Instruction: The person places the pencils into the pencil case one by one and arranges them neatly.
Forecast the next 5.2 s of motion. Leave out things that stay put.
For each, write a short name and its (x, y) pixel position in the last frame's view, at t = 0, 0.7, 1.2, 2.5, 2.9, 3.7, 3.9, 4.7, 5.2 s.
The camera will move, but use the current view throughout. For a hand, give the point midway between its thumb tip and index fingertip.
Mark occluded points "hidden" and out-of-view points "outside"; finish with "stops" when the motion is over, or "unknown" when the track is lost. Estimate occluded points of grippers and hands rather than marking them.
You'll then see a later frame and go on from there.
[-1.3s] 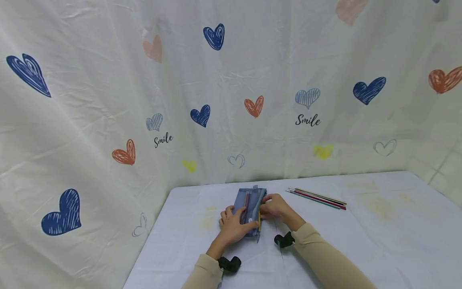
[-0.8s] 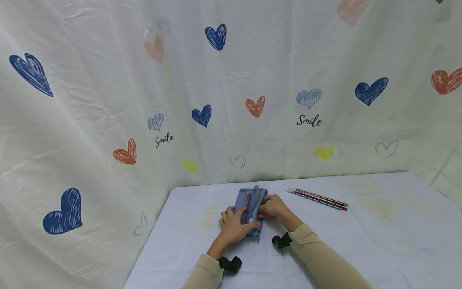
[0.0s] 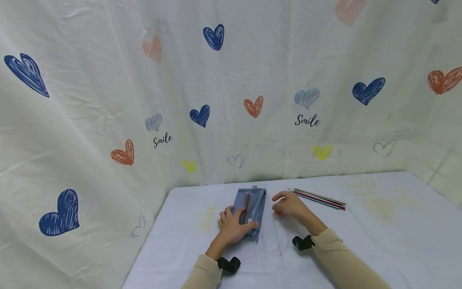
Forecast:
teal striped pencil: (314, 201) (314, 201) (314, 201) (312, 202) (312, 203) (310, 202) (307, 202) (297, 203) (287, 210)
right hand: (280, 206) (302, 198) (313, 197) (320, 203) (319, 204) (314, 203) (311, 202) (302, 200) (293, 208)

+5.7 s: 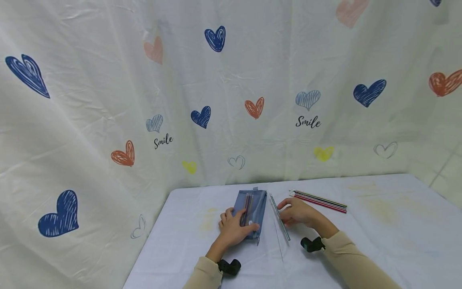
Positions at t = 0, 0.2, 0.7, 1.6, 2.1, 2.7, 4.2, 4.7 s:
teal striped pencil: (280, 218) (276, 218) (268, 218) (261, 218) hidden hidden hidden hidden
right hand: (285, 215) (281, 216) (274, 216) (267, 212) (266, 211) (286, 207) (324, 205) (323, 205)

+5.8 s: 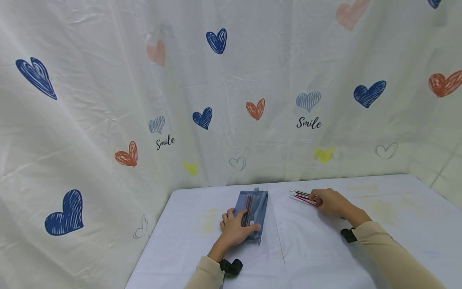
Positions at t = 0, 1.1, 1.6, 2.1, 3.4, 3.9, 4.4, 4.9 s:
red pencil: (318, 206) (303, 205) (296, 210) (290, 214) (271, 217) (265, 216) hidden hidden
right hand: (322, 206) (307, 202) (300, 208) (294, 211) (274, 212) (271, 210) (269, 211) (267, 212)

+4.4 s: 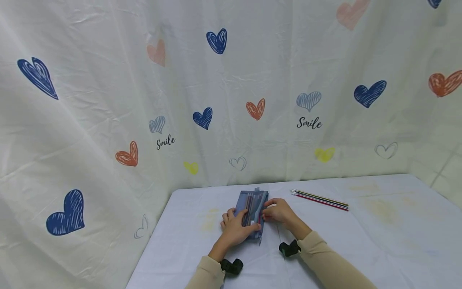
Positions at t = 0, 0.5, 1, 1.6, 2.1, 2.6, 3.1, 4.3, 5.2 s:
right hand: (270, 210) (267, 212) (290, 204) (316, 202) (323, 204) (326, 204) (325, 204) (324, 208) (319, 204)

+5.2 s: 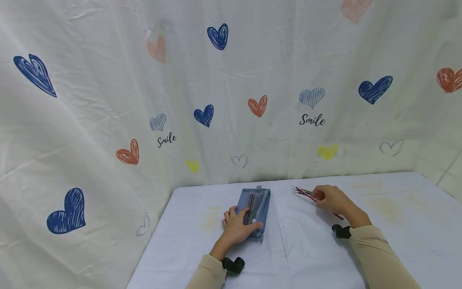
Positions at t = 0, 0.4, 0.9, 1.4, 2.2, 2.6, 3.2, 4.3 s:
red and black striped pencil: (318, 202) (315, 203) (309, 203) (303, 204) (291, 209) (285, 214) (276, 218) (265, 217)
right hand: (321, 202) (318, 202) (313, 201) (307, 201) (295, 206) (288, 210) (280, 213) (271, 207)

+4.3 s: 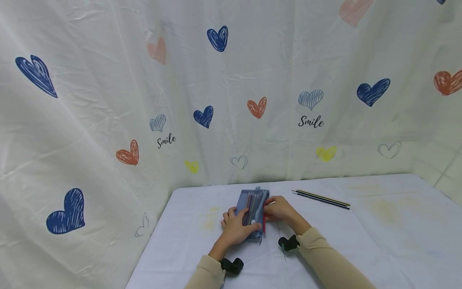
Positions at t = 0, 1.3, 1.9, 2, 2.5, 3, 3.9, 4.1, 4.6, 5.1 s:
right hand: (270, 208) (279, 208) (297, 200) (299, 199) (313, 197) (323, 199) (326, 204) (327, 206) (327, 208) (324, 208)

